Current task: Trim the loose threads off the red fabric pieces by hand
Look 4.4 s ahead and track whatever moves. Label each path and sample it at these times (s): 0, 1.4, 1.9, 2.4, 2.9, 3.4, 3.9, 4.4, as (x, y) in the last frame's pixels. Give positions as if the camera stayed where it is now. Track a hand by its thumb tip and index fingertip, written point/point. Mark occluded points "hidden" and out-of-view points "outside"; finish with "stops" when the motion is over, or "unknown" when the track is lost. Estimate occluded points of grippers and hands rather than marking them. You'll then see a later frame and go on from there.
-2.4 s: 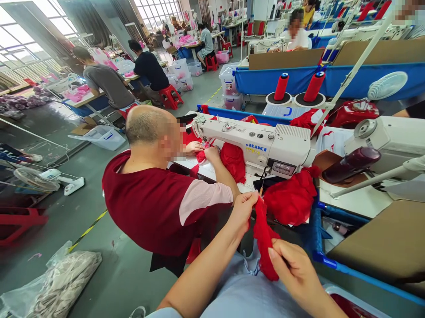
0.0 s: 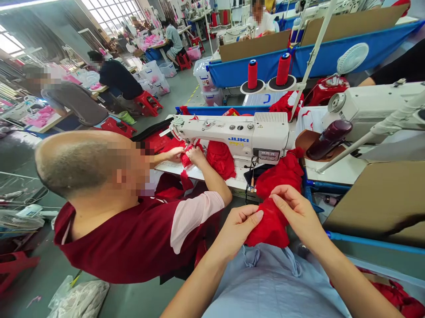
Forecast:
red fabric piece: (269, 225) (281, 186) (277, 185) (277, 185) (261, 199) (259, 214) (265, 214) (265, 212)
left hand: (268, 213)/(275, 219) (252, 178)/(249, 174) (208, 144)/(205, 145) unknown
right hand: (273, 196)/(270, 198) (296, 186)/(299, 180) (292, 209)/(296, 202) (277, 206)/(273, 205) (262, 195)/(258, 183) (270, 205)/(259, 202) (278, 205)/(270, 199) (270, 215)/(261, 206)

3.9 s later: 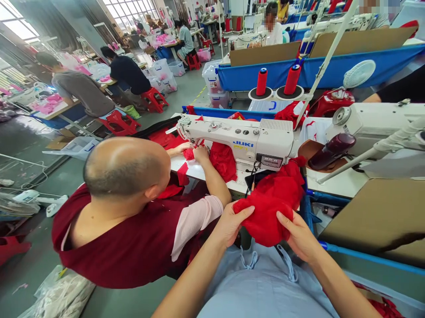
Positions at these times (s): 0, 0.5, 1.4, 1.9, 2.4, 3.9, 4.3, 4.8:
red fabric piece: (265, 219) (265, 217) (263, 220) (258, 223) (254, 225) (264, 216) (267, 216) (265, 220)
left hand: (256, 207)/(255, 204) (252, 199)/(256, 202) (254, 203)/(256, 201) (250, 199)/(252, 202) (248, 190)/(250, 200) (249, 203)/(255, 200) (251, 206)/(256, 199) (265, 223)/(263, 211)
right hand: (279, 211)/(271, 205) (271, 220)/(261, 211) (266, 218)/(260, 209) (253, 223)/(250, 218) (243, 236)/(255, 252) (273, 200)/(269, 199) (277, 200)/(272, 198) (277, 201)/(268, 200)

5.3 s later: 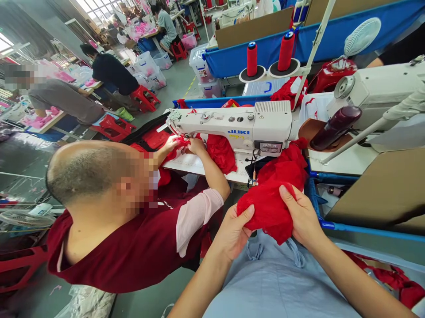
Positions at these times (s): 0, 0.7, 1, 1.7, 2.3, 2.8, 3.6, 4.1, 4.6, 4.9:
red fabric piece: (268, 210) (250, 210) (248, 213) (248, 211) (246, 206) (248, 205) (255, 210) (254, 212) (254, 213) (253, 215)
left hand: (257, 206)/(260, 199) (257, 212)/(261, 207) (255, 213)/(260, 207) (252, 212)/(257, 206) (252, 212)/(259, 203) (253, 209)/(255, 199) (239, 195)/(246, 199) (250, 206)/(252, 200) (248, 205)/(251, 200) (244, 203)/(250, 200)
right hand: (280, 188)/(274, 188) (266, 211)/(260, 209) (270, 207)/(265, 209) (269, 203)/(268, 210) (263, 206)/(262, 204) (264, 204)/(265, 201) (266, 199)/(266, 209) (267, 200)/(267, 210) (267, 202)/(266, 212) (264, 201)/(263, 208)

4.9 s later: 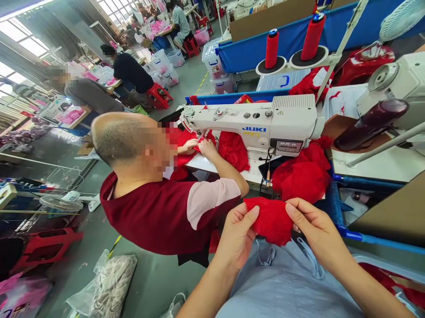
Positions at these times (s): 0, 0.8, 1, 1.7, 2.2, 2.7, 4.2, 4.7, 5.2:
red fabric piece: (271, 220) (265, 217) (265, 214) (266, 213) (266, 216) (265, 215) (266, 220) (260, 205) (275, 208)
left hand: (262, 206)/(268, 203) (268, 213)/(271, 221) (266, 211)/(269, 224) (268, 212)/(273, 222) (266, 209)/(272, 215) (264, 210)/(271, 219) (257, 203)/(260, 203) (245, 193)/(254, 190) (251, 190)/(256, 189)
right hand: (284, 206)/(282, 213) (280, 205)/(278, 211) (280, 206)/(277, 211) (271, 207)/(268, 205) (277, 201)/(270, 204) (283, 199)/(278, 204) (270, 217)/(272, 220) (288, 207)/(271, 207) (305, 201)/(292, 198)

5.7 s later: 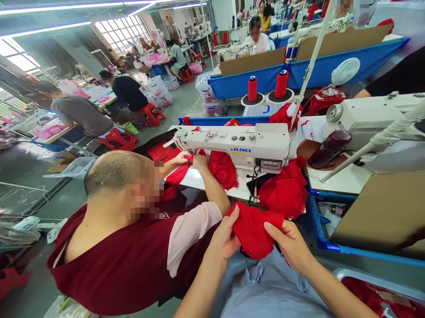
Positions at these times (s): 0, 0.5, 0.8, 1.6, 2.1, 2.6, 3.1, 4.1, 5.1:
red fabric piece: (256, 230) (254, 220) (256, 221) (255, 218) (253, 218) (251, 218) (250, 221) (253, 221) (264, 218)
left hand: (241, 205)/(243, 207) (243, 199)/(241, 200) (239, 196)/(237, 197) (235, 204)/(237, 201) (232, 203)/(234, 200) (241, 201)/(243, 201) (245, 198)/(245, 204) (248, 192)/(245, 197) (245, 211)/(243, 212)
right hand: (264, 226)/(256, 221) (276, 217)/(261, 214) (272, 225)/(259, 226) (284, 207)/(273, 207) (285, 205)/(270, 206) (268, 220)/(264, 215) (260, 230)/(260, 237) (253, 241)/(264, 266) (283, 210)/(279, 210)

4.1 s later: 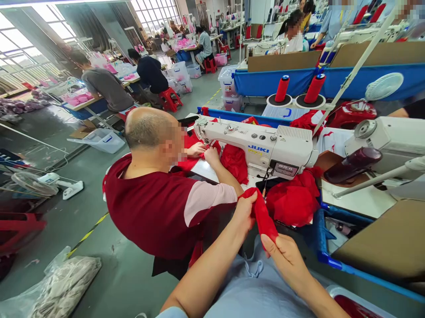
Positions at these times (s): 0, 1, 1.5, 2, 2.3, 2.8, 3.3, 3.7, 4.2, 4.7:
red fabric piece: (263, 217) (272, 218) (235, 229) (219, 248) (240, 218) (264, 220) (258, 227) (276, 219) (268, 231) (261, 237)
thin needle-like pick: hidden hidden (264, 193) (274, 201) (282, 206) (299, 220) (285, 204) (301, 212) hidden hidden
left hand: (260, 190)/(256, 194) (255, 207)/(251, 207) (238, 226)/(236, 222) (215, 227)/(219, 228) (250, 217)/(252, 222) (246, 199)/(250, 210) (242, 199)/(246, 207) (250, 211)/(248, 208) (265, 221)/(263, 222) (268, 219)/(263, 220)
right hand: (263, 235)/(268, 260) (295, 213)/(289, 213) (262, 187)/(259, 194) unknown

